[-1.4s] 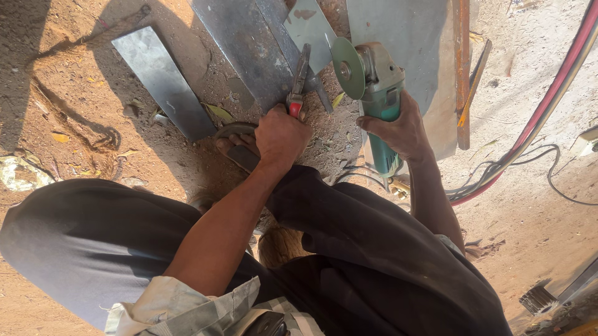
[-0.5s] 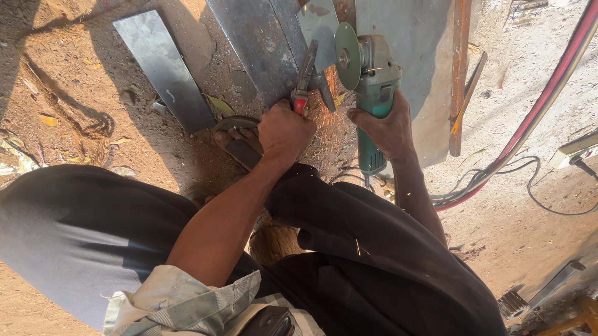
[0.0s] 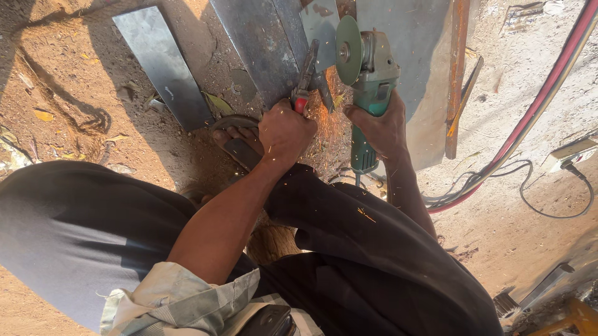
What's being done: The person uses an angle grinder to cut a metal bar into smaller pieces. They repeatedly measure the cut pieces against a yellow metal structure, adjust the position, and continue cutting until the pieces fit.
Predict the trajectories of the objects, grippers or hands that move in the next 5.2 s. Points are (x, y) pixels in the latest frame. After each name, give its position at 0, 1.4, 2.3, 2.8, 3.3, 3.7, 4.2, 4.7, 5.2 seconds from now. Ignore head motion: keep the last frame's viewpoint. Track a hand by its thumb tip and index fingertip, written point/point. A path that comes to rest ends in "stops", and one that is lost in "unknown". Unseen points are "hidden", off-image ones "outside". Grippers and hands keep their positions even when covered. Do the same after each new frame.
green angle grinder: (372, 91) (376, 84) (381, 76) (395, 84) (372, 85) (374, 71) (374, 71) (374, 63) (376, 70)
red-handled pliers: (304, 86) (309, 84) (308, 86) (302, 89) (290, 92) (292, 88) stops
small sheet metal piece: (320, 32) (327, 31) (325, 30) (330, 39) (313, 42) (316, 37) (317, 39) (317, 37) (321, 36)
left hand: (305, 118)/(294, 116) (312, 116)/(301, 113) (309, 117)/(300, 114) (298, 117)/(282, 116) (285, 119)/(271, 119) stops
right hand: (348, 109)/(363, 93) (355, 103)/(368, 83) (362, 98)/(372, 75) (372, 101)/(384, 81) (353, 98)/(362, 79) (354, 91)/(363, 70) (356, 91)/(364, 69) (355, 84)/(363, 61) (356, 90)/(365, 69)

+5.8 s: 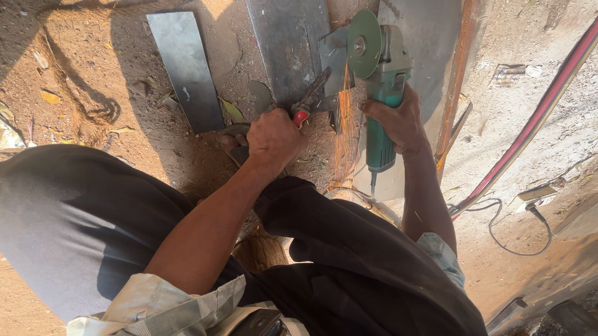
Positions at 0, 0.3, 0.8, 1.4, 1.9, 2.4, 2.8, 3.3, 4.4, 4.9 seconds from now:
green angle grinder: (385, 90) (385, 88) (383, 82) (387, 99) (371, 107) (368, 87) (373, 130) (376, 103) (384, 91) (371, 99)
red-handled pliers: (306, 104) (306, 104) (304, 104) (300, 105) (293, 105) (289, 106) (285, 114) (297, 135) (307, 141) (300, 136)
small sheet metal piece: (335, 59) (334, 59) (332, 60) (328, 60) (321, 58) (315, 62) (316, 68) (333, 66) (340, 83) (331, 76)
left hand: (299, 134)/(285, 129) (300, 132)/(285, 128) (297, 132)/(282, 129) (298, 135)/(280, 131) (293, 130)/(272, 127) (287, 132)/(267, 130) (293, 142)/(281, 145) (285, 155)/(300, 158) (295, 176)/(304, 177) (284, 174)/(297, 176)
right hand: (364, 107)/(374, 88) (365, 106)/(374, 87) (364, 101)/(373, 81) (369, 119)/(379, 100) (356, 123)/(364, 101) (355, 106)/(365, 82) (357, 145)/(372, 119) (363, 126)/(395, 114) (377, 121)/(404, 98) (364, 127)/(392, 102)

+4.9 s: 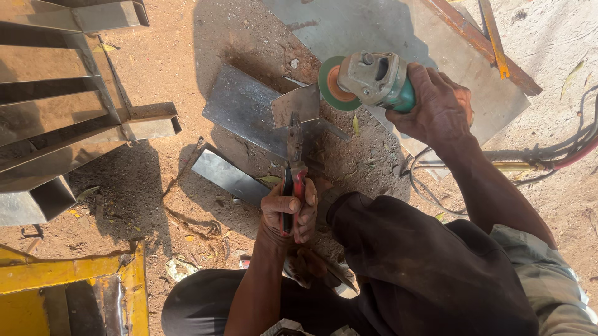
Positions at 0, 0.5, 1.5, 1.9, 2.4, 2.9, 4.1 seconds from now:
green angle grinder: (378, 84) (360, 97) (447, 79) (443, 64) (467, 23) (464, 13) (424, 236)
red-handled pliers: (295, 166) (306, 170) (234, 139) (205, 161) (212, 222) (166, 236) (202, 257)
small sheet metal piece: (295, 106) (300, 116) (208, 89) (190, 107) (188, 188) (141, 218) (176, 224)
long rectangular steel strip: (232, 177) (232, 177) (232, 177) (232, 177) (232, 177) (232, 177) (210, 216)
left hand: (293, 203)/(307, 199) (306, 202)/(319, 200) (264, 156)/(266, 163) (209, 174)/(201, 184) (225, 249)/(222, 253) (182, 245)/(190, 252) (220, 285)/(204, 282)
right hand: (390, 113)/(404, 73) (375, 128)/(389, 75) (452, 84)/(435, 72) (438, 84)/(421, 71) (436, 64)/(463, 38) (432, 69)/(492, 19) (207, 229)/(212, 220)

